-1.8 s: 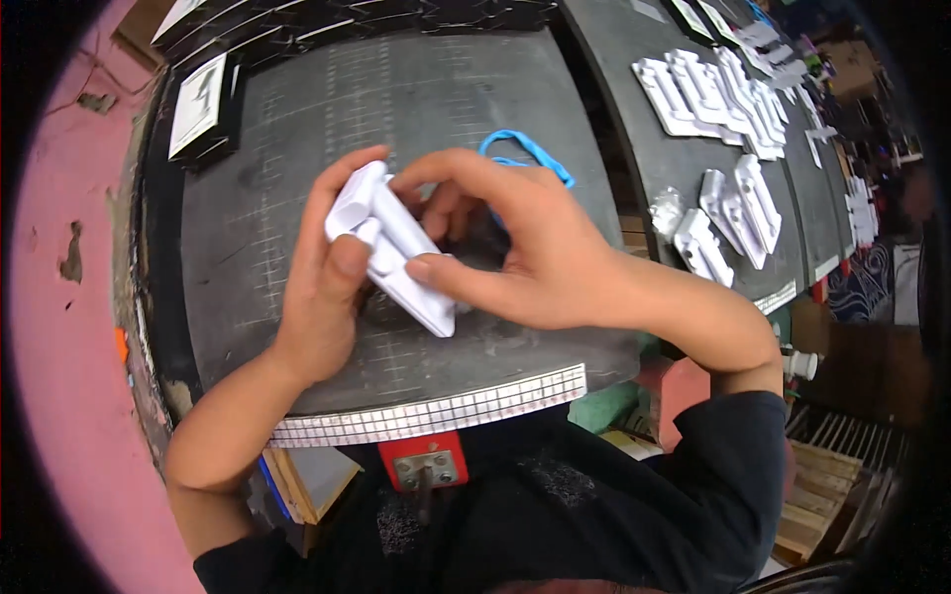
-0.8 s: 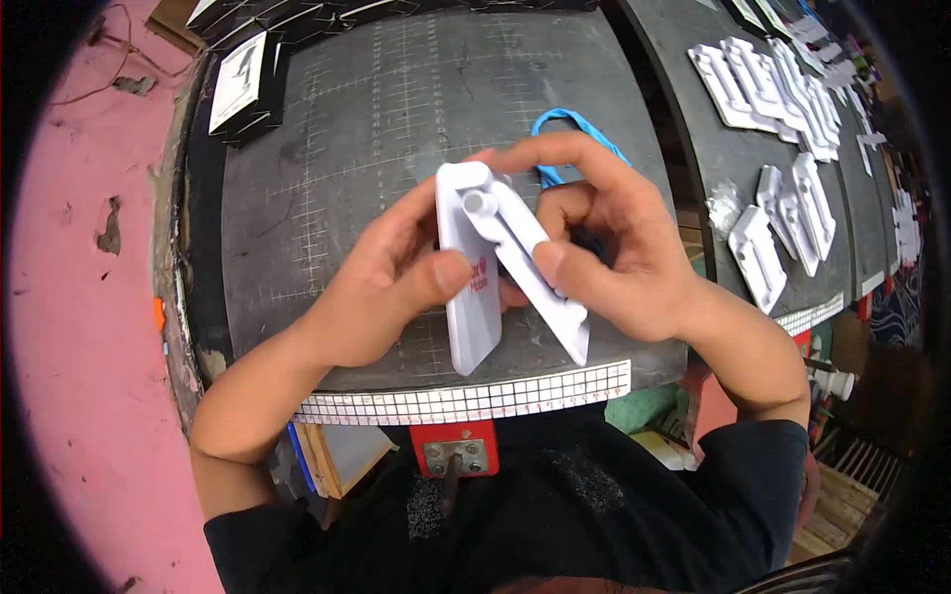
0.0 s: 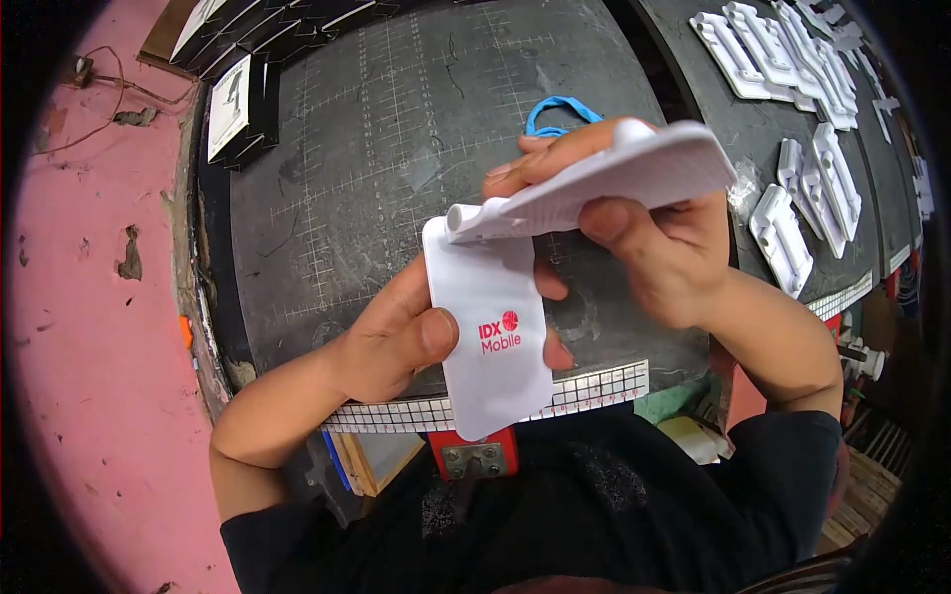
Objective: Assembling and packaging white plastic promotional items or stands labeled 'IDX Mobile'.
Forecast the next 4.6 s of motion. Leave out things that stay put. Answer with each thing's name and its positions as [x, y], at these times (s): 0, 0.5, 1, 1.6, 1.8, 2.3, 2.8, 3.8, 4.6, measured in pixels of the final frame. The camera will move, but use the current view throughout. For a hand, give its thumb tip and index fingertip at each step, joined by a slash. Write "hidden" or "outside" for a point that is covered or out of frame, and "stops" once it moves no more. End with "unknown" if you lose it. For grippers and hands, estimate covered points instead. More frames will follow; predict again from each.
white folding phone stand: [498, 267] [513, 367] [450, 307] [450, 331] [437, 338] [443, 335] [433, 335] [439, 321] [452, 317]
blue fabric strip: [562, 113] [562, 113] [572, 148] [518, 283] [466, 340] [470, 323] [461, 307] [459, 320] [490, 312]
left hand: [439, 320]/[531, 255] [483, 353]/[510, 282] [454, 352]/[437, 241] [454, 361]/[454, 279] [458, 361]/[458, 277] [456, 362]/[453, 280] [451, 370]/[457, 273] [453, 355]/[439, 279] [469, 362]/[456, 278]
right hand: [581, 225]/[531, 176] [531, 370]/[465, 298] [583, 175]/[549, 125] [549, 273]/[525, 238] [520, 330]/[489, 326] [520, 312]/[490, 320] [527, 308]/[496, 317] [506, 305]/[473, 315] [521, 297]/[492, 305]

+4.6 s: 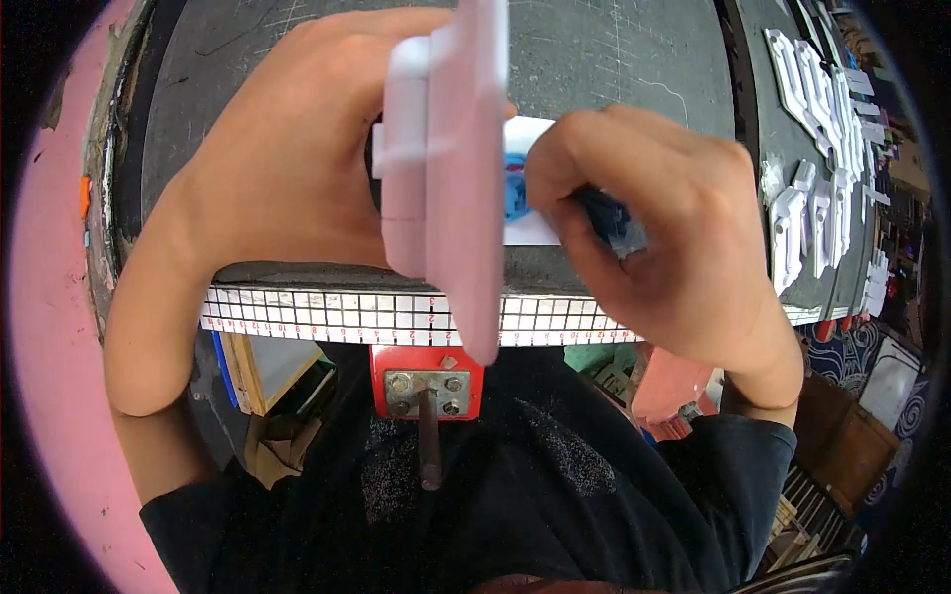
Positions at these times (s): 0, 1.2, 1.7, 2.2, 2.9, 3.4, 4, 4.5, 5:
white folding phone stand: [464, 178] [453, 178] [463, 177] [480, 166] [464, 170] [463, 194] [462, 211] [448, 219] [449, 216]
blue fabric strip: [517, 186] [503, 157] [510, 176] [605, 245] outside [604, 8] stops
left hand: [459, 251]/[498, 121] [431, 251]/[481, 131] [430, 242]/[470, 125] [470, 262]/[485, 122] [424, 257]/[493, 77] [429, 254]/[461, 114] [432, 259]/[464, 131] [411, 255]/[437, 148] [411, 251]/[435, 144]
right hand: [568, 177]/[553, 168] [571, 177]/[565, 174] [565, 178]/[551, 174] [566, 202]/[524, 178] outside [617, 89]/[582, 55] [531, 253]/[518, 134] [516, 261]/[505, 133] [514, 266]/[519, 137]

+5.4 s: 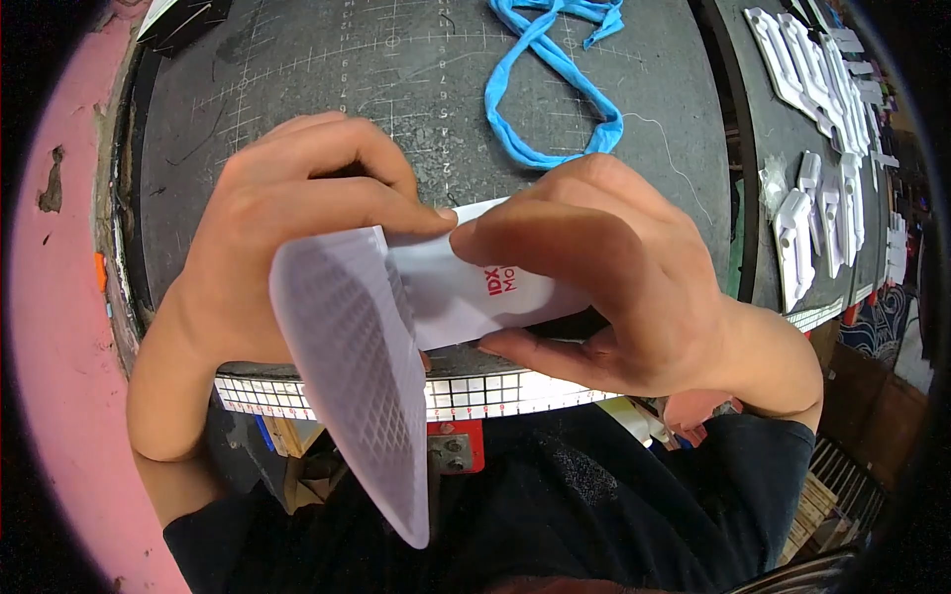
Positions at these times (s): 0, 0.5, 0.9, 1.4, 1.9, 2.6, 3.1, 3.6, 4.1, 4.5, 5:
left hand: [394, 314]/[413, 223] [403, 326]/[387, 245] [402, 322]/[392, 246] [405, 336]/[389, 247] [411, 342]/[389, 249] [407, 349]/[411, 247] [407, 353]/[419, 243] [406, 353]/[416, 253] stops
right hand: [504, 335]/[471, 235] [508, 339]/[477, 248] [513, 340]/[481, 247] [507, 333]/[489, 234] [510, 338]/[496, 244] [521, 330]/[522, 230] [531, 313]/[531, 225] [538, 263]/[535, 235] stops

